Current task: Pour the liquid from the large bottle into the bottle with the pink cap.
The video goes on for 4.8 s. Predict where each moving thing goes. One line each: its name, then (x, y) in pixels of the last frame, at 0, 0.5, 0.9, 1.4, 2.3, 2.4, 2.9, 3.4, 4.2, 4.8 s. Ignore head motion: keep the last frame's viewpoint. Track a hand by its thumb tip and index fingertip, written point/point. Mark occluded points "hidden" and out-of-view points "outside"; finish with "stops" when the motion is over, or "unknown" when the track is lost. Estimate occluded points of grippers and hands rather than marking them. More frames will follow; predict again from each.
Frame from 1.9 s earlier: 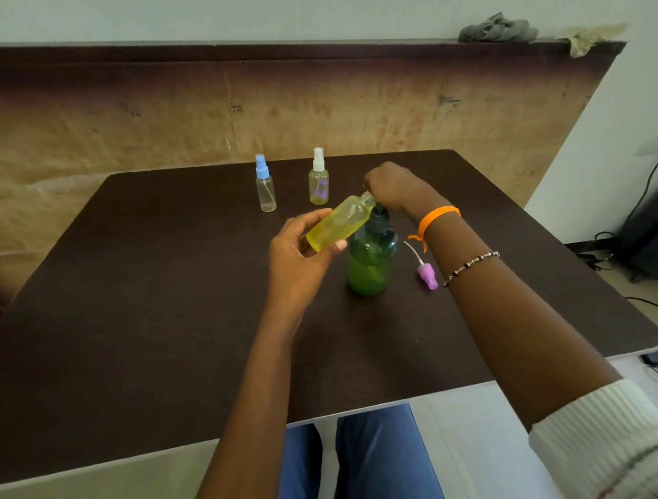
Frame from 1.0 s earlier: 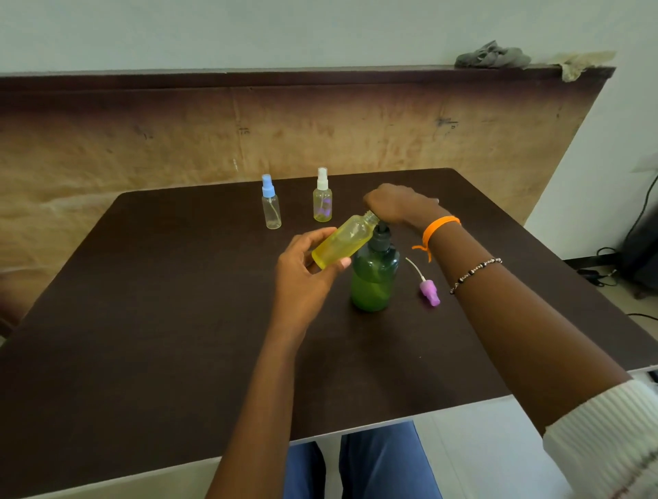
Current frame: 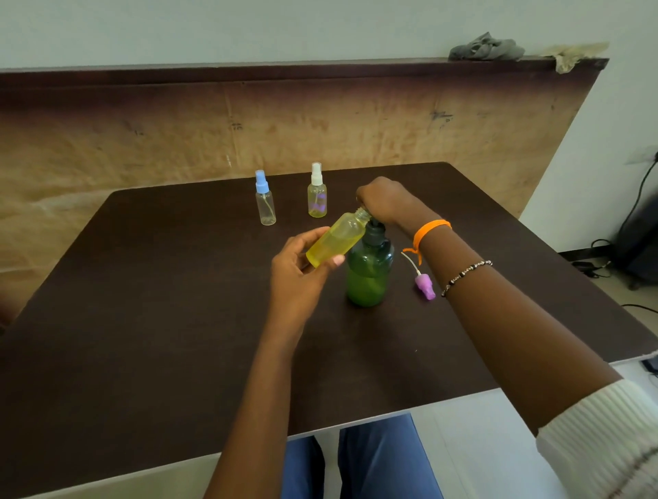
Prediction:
right hand: (364, 196)/(361, 209) (359, 200)/(365, 216) (372, 202)/(368, 209) (370, 205)/(367, 209) (364, 191)/(365, 202) (368, 197)/(367, 205) (371, 191)/(368, 201) (372, 186)/(371, 196) (376, 200)/(372, 207) (373, 205)/(370, 209)

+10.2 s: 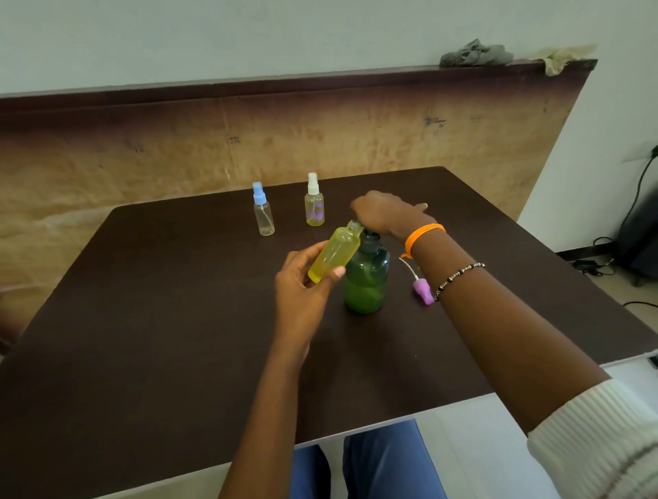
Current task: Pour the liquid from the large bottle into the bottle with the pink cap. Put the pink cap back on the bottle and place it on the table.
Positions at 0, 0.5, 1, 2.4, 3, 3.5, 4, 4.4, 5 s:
small clear bottle of yellow liquid: (335, 253) (337, 251) (326, 262) (327, 288) (329, 289) (331, 289) (331, 288) stops
pink spray cap with tube: (424, 291) (424, 291) hidden (396, 222) (361, 214) (338, 254) (337, 254) (325, 250) (326, 251)
large green pump bottle: (366, 275) (368, 274) (352, 286) stops
left hand: (343, 266)/(333, 238) (341, 263)/(334, 239) (332, 275)/(326, 258) (333, 301)/(324, 277) (333, 301)/(325, 277) (334, 303)/(329, 276) (331, 297)/(325, 273) (328, 294)/(327, 272) (326, 294)/(327, 272)
right hand: (363, 209)/(361, 220) (352, 169)/(341, 214) (405, 270)/(410, 261) (380, 221)/(384, 226) (355, 216)/(359, 207) (342, 263)/(328, 237) (353, 259)/(327, 254) (334, 257)/(315, 250) (329, 259)/(315, 251)

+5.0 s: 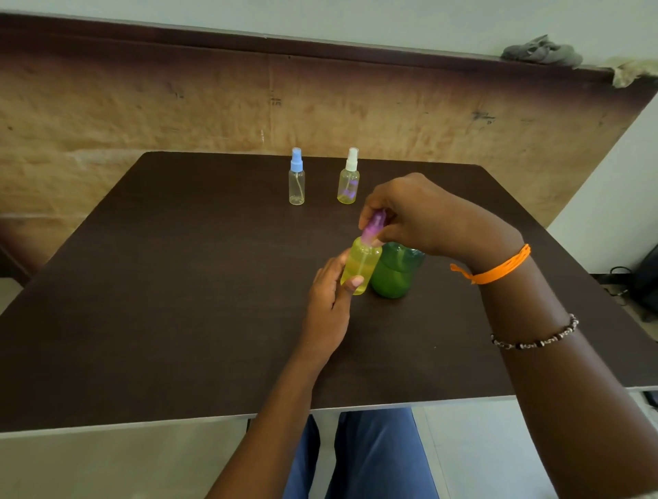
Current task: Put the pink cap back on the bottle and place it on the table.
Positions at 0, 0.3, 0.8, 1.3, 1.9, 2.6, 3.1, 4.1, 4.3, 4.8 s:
small clear bottle of yellow liquid: (361, 265) (359, 266) (362, 267) (352, 265) (346, 281) (341, 282) (343, 284) (411, 184) (395, 197) (384, 187)
pink spray cap with tube: (373, 226) (376, 225) (380, 229) (372, 223) (362, 233) (348, 229) (352, 232) (430, 154) (408, 170) (391, 162)
left hand: (361, 271)/(364, 249) (358, 271)/(360, 252) (359, 274)/(361, 249) (337, 264)/(353, 250) (322, 259)/(345, 261) (334, 267)/(349, 279) (319, 261)/(338, 259) (347, 210)/(358, 206) (348, 216)/(355, 211) (348, 210)/(355, 206)
right hand: (372, 236)/(358, 226) (351, 231)/(380, 224) (374, 239)/(362, 230) (350, 236)/(359, 231) (347, 238)/(344, 241) (334, 238)/(328, 244) (338, 236)/(343, 256) (404, 183)/(414, 161) (389, 196)/(399, 182) (377, 199)/(386, 188)

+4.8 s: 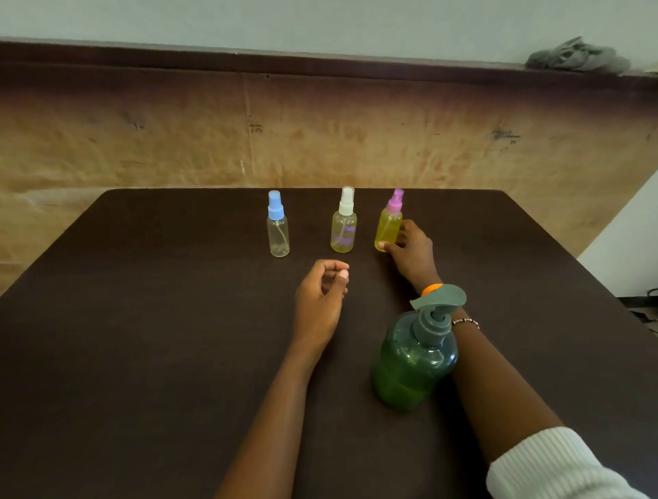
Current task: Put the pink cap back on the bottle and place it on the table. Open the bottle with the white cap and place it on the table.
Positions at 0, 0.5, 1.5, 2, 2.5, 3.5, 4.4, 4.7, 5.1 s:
clear spray bottle with white cap: (343, 224) (343, 224) (440, 171) (492, 436) (338, 372) (365, 359) (373, 374) (373, 365) (357, 359)
large green pump bottle: (415, 357) (415, 357) (415, 357) (415, 357) (416, 355) (495, 363) stops
left hand: (342, 271)/(350, 267) (340, 273)/(350, 269) (330, 267)/(339, 263) outside/(449, 398) (351, 405)/(349, 377) (374, 387)/(355, 351) (391, 419)/(370, 372) (384, 400)/(373, 367) (377, 395)/(345, 350)
right hand: (380, 245)/(391, 229) (397, 251)/(403, 240) (425, 196)/(441, 151) outside/(499, 379) (378, 388)/(428, 332) (370, 340)/(394, 321) (379, 332)/(370, 302) (371, 323)/(378, 299) (353, 325)/(366, 292)

